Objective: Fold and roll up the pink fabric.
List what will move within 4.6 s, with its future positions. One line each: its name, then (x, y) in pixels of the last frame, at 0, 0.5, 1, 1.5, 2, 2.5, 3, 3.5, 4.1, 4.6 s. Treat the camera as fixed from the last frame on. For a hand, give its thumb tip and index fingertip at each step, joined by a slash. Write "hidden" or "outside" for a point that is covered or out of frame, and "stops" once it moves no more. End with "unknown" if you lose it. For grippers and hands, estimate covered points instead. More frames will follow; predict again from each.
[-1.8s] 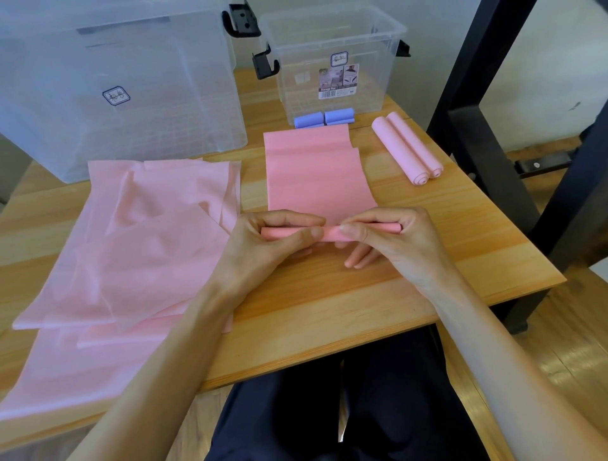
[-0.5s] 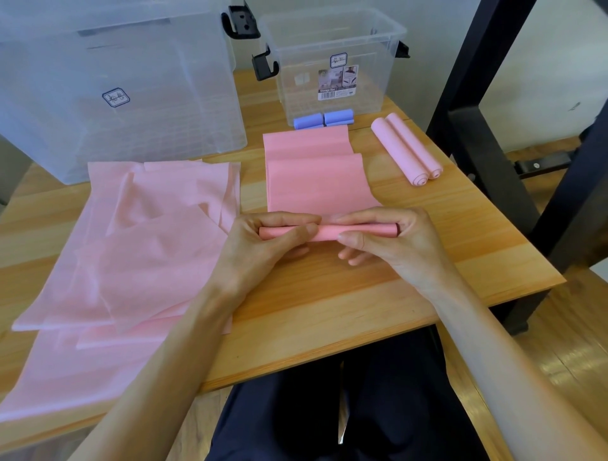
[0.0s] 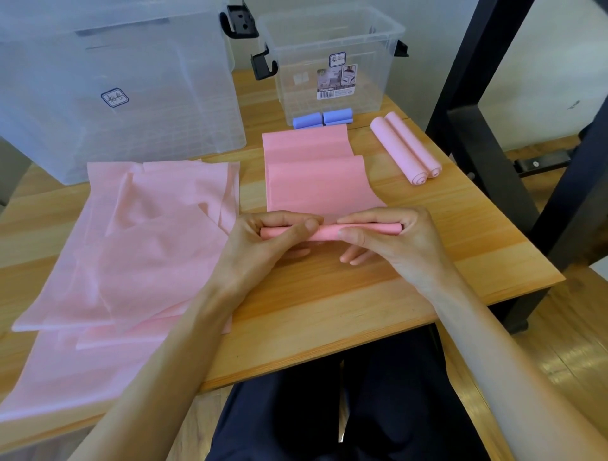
right hand: (342, 234)/(337, 220) (343, 229)/(337, 222) (342, 230)/(335, 218) (345, 227)/(338, 220) (343, 227)/(338, 216) (347, 220)/(340, 218) stops

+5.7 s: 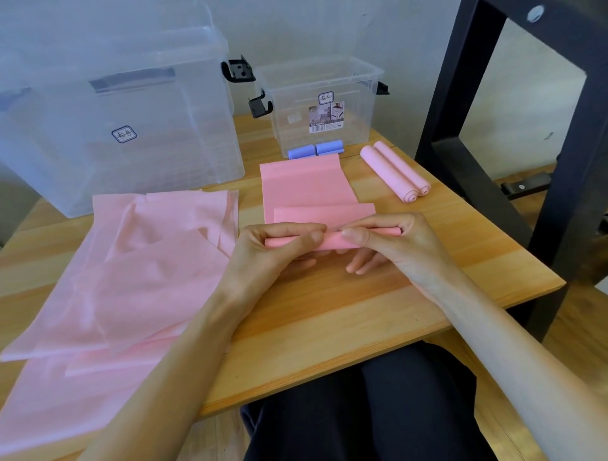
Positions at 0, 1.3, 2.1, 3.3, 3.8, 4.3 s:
left hand: (319, 234)/(323, 228) (327, 245)/(328, 229) (322, 237)/(330, 227) (320, 236)/(322, 233) (321, 235)/(324, 231) (319, 231)/(324, 229)
right hand: (346, 233)/(337, 229) (349, 233)/(343, 229) (348, 234)/(341, 225) (341, 245)/(336, 230) (343, 241)/(339, 231) (345, 237)/(339, 231)

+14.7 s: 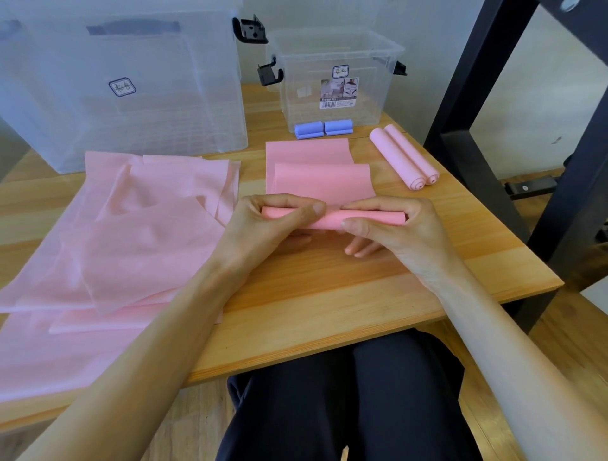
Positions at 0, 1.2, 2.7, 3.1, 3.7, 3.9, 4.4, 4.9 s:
right hand: (346, 223)/(341, 209) (350, 215)/(341, 210) (348, 218)/(342, 208) (351, 210)/(343, 213) (348, 217)/(342, 207) stops

